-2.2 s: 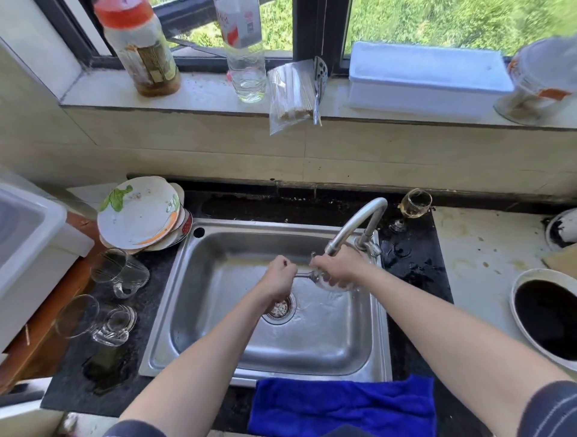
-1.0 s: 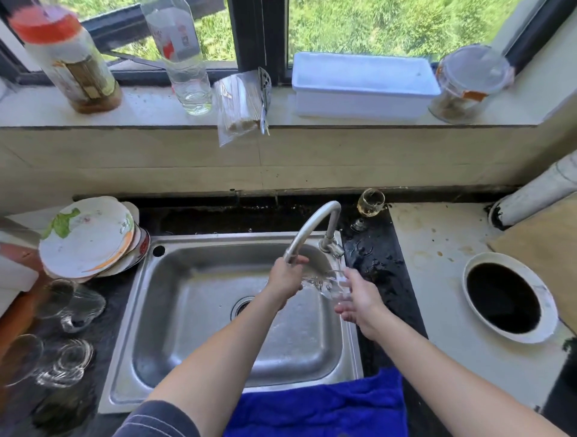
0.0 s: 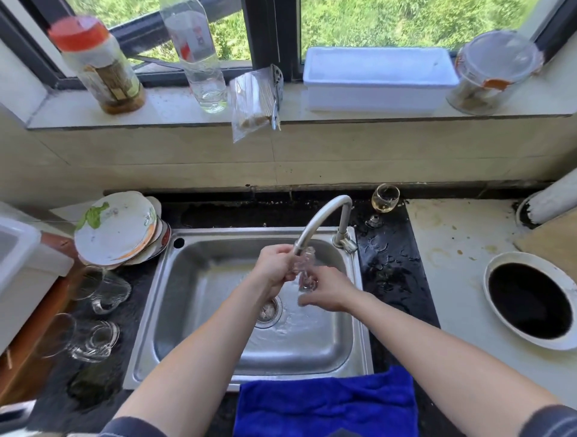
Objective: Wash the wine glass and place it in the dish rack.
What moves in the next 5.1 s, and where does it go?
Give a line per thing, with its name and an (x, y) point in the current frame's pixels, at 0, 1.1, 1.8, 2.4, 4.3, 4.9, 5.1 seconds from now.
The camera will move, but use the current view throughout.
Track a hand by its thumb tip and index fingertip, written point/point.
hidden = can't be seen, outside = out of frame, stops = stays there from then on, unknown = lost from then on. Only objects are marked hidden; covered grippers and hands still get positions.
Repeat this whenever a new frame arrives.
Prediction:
clear stemmed wine glass: (306, 273) (291, 291) outside hidden hidden hidden hidden
left hand: (305, 265)/(307, 257) (249, 296)/(253, 300) (347, 382)/(350, 397) outside unknown
right hand: (297, 295)/(300, 283) (297, 286)/(300, 305) (393, 434)/outside unknown

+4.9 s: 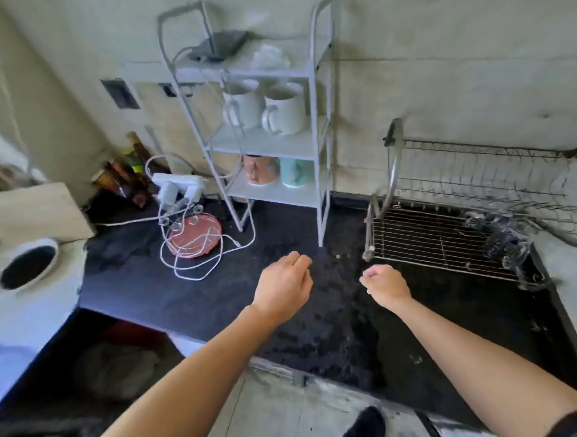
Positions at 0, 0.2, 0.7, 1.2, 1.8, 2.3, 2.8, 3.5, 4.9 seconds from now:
left hand: (306, 270)/(307, 266) (200, 327)/(200, 327) outside outside outside outside outside outside outside
right hand: (362, 280)/(359, 282) (271, 306)/(271, 308) (68, 360)/(76, 355) outside outside outside outside outside outside

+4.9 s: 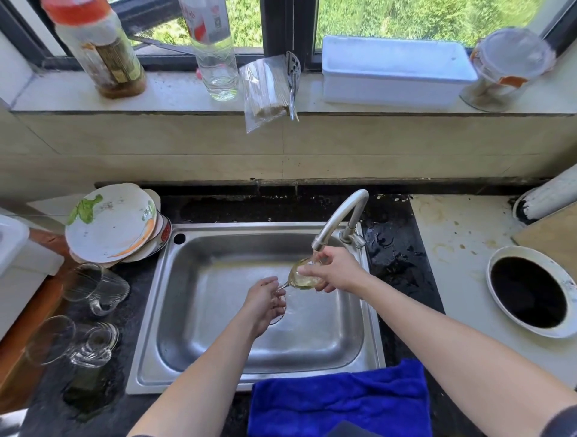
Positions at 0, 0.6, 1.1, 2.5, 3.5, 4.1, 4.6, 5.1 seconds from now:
clear stemmed wine glass: (300, 278) (294, 268) (300, 266) (297, 259) (295, 275) (297, 269) (296, 271) (297, 266)
left hand: (277, 286)/(280, 284) (286, 256)/(271, 261) (279, 273)/(283, 281) (270, 262)/(276, 269) (266, 266)/(269, 273) (264, 257)/(268, 269) (268, 264)/(270, 272) (276, 251)/(275, 261)
right hand: (297, 270)/(309, 261) (309, 250)/(308, 275) (304, 267)/(308, 272) (295, 276)/(291, 267) (303, 285)/(302, 280) (302, 259)/(300, 271) (301, 260)/(302, 273) (302, 251)/(312, 265)

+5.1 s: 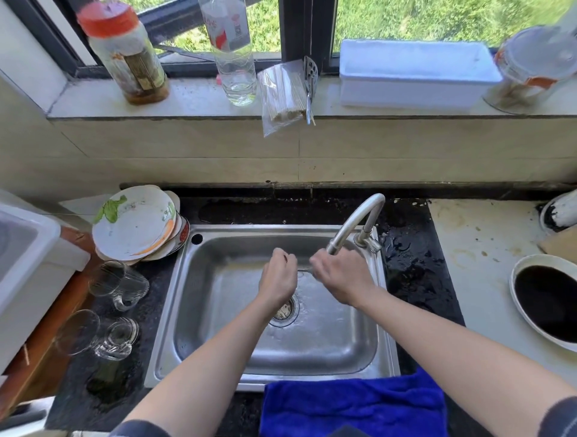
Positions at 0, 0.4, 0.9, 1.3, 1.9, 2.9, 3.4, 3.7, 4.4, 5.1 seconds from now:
clear stemmed wine glass: (311, 269) (312, 256) (314, 258) (316, 274) (314, 258) (347, 265) (352, 284) (357, 277) (329, 269) (323, 270)
left hand: (290, 254)/(289, 264) (280, 265)/(287, 272) (283, 262)/(287, 273) (287, 257)/(286, 264) (289, 247)/(288, 253) (318, 257)/(320, 256) (341, 253)/(344, 250) (335, 247)/(335, 254) (309, 232)/(313, 235) (261, 278)/(263, 278)
right hand: (316, 255)/(326, 268) (321, 242)/(321, 250) (316, 238)/(319, 243) (308, 257)/(308, 268) (314, 243)/(315, 250) (346, 259)/(356, 252) (358, 280)/(344, 298) (371, 262)/(363, 276) (313, 255)/(325, 273) (328, 249)/(320, 251)

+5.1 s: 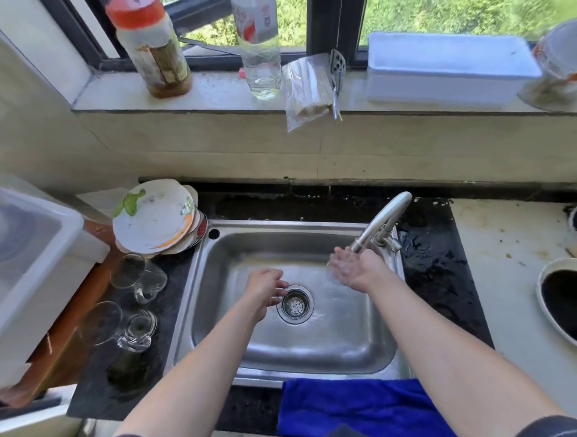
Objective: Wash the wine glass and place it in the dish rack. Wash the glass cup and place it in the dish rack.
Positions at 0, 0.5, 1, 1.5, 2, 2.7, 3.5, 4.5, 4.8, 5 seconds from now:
clear stemmed wine glass: (343, 268) (363, 286) outside outside hidden hidden hidden hidden hidden hidden
left hand: (280, 275)/(282, 275) (294, 289)/(299, 295) (427, 379)/(430, 383) outside unknown
right hand: (348, 247)/(340, 249) (354, 282)/(360, 279) (519, 436)/outside outside unknown

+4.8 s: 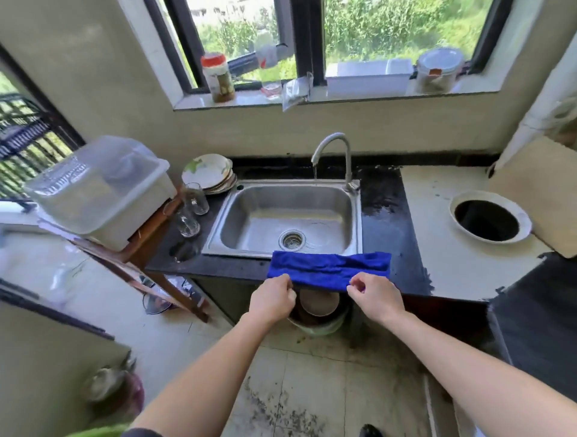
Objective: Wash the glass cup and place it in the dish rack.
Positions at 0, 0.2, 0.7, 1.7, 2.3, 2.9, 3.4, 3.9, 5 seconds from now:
clear glass mug with handle: (196, 199) (196, 199) (196, 199) (254, 201) (308, 197) (306, 192) stops
left hand: (289, 289)/(290, 288) (261, 273)/(263, 274) (207, 229)/(210, 233) (234, 216)/(236, 214) (296, 201)/(297, 207) (296, 193)/(303, 196) (296, 185)/(302, 190) (294, 185)/(304, 192) (299, 188)/(305, 193)
right hand: (350, 285)/(349, 284) (313, 260)/(313, 259) (229, 205)/(232, 201) (245, 201)/(257, 185) (302, 185)/(318, 184) (299, 180)/(304, 174) (300, 173)/(311, 173) (298, 171)/(302, 171) (303, 169)/(304, 174)

